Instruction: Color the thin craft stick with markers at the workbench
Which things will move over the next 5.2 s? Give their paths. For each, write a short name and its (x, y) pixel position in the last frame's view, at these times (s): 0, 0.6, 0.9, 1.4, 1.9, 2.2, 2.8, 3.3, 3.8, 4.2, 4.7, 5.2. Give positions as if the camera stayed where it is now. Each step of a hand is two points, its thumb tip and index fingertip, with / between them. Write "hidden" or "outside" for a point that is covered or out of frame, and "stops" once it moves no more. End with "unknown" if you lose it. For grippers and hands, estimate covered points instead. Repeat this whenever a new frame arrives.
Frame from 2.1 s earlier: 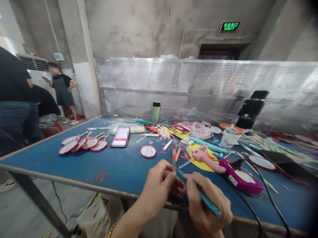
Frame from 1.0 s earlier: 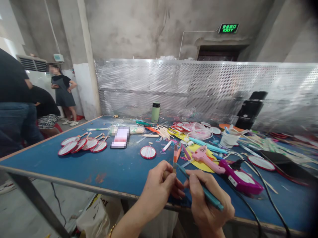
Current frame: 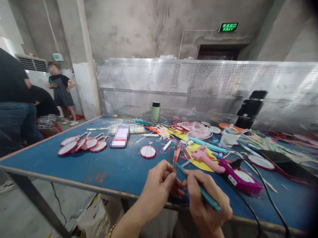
thin wooden craft stick: (175, 163) (175, 163) (174, 163) (174, 163) (174, 163) (175, 163) (166, 153) (165, 138) (169, 163) stops
teal marker: (198, 187) (198, 188) (200, 189) (200, 188) (200, 189) (200, 189) (186, 172) (181, 167) (176, 162) (172, 159) stops
dark pink marker: (187, 154) (187, 154) (187, 154) (187, 154) (187, 154) (187, 154) (187, 154) (187, 154) (187, 154) (187, 148) (187, 141) (190, 144)
left hand: (180, 172)/(175, 176) (181, 172)/(175, 176) (180, 172)/(175, 175) (180, 172)/(175, 176) (181, 172)/(175, 176) (180, 171)/(175, 175) (169, 160)/(167, 165) (168, 146)/(166, 147) (171, 169)/(169, 174) stops
right hand: (191, 175)/(186, 176) (190, 176)/(185, 176) (192, 176)/(187, 176) (193, 176)/(188, 175) (192, 176)/(188, 176) (192, 176)/(187, 176) (190, 169)/(176, 159) (171, 155)/(167, 158) (189, 145)/(189, 149) (185, 149)/(184, 149) (188, 144)/(186, 136) (190, 143)/(188, 143)

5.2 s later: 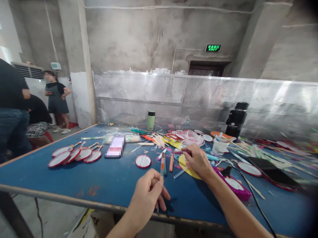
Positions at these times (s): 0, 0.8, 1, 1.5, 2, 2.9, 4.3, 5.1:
dark pink marker: (181, 153) (198, 139) hidden hidden hidden hidden hidden hidden
left hand: (165, 177)/(163, 185) (167, 177)/(165, 182) (166, 177)/(164, 183) (168, 179)/(165, 186) (167, 180)/(165, 187) (168, 183)/(167, 190) stops
right hand: (183, 151)/(181, 151) (198, 137)/(202, 145) (198, 139)/(193, 142) (197, 149)/(192, 154) (196, 153)/(191, 156) (193, 154)/(189, 156) stops

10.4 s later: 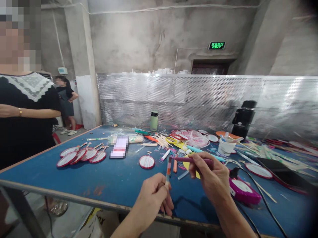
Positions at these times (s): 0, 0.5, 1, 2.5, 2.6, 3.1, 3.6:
thin wooden craft stick: (168, 177) (168, 175) (167, 178) (169, 178) (168, 177) (172, 173) (183, 169)
dark pink marker: (193, 161) (189, 160) (191, 161) (176, 161) stops
left hand: (170, 184)/(170, 190) (170, 186)/(171, 187) (168, 187)/(170, 189) (172, 186)/(171, 191) (172, 185)/(171, 189) (176, 182)/(176, 184) (171, 189)/(175, 202)
right hand: (194, 156)/(191, 157) (192, 155)/(190, 157) (194, 156)/(191, 157) (180, 170)/(176, 162) (181, 174)/(177, 165) (183, 176)/(179, 171) (177, 175)/(176, 184)

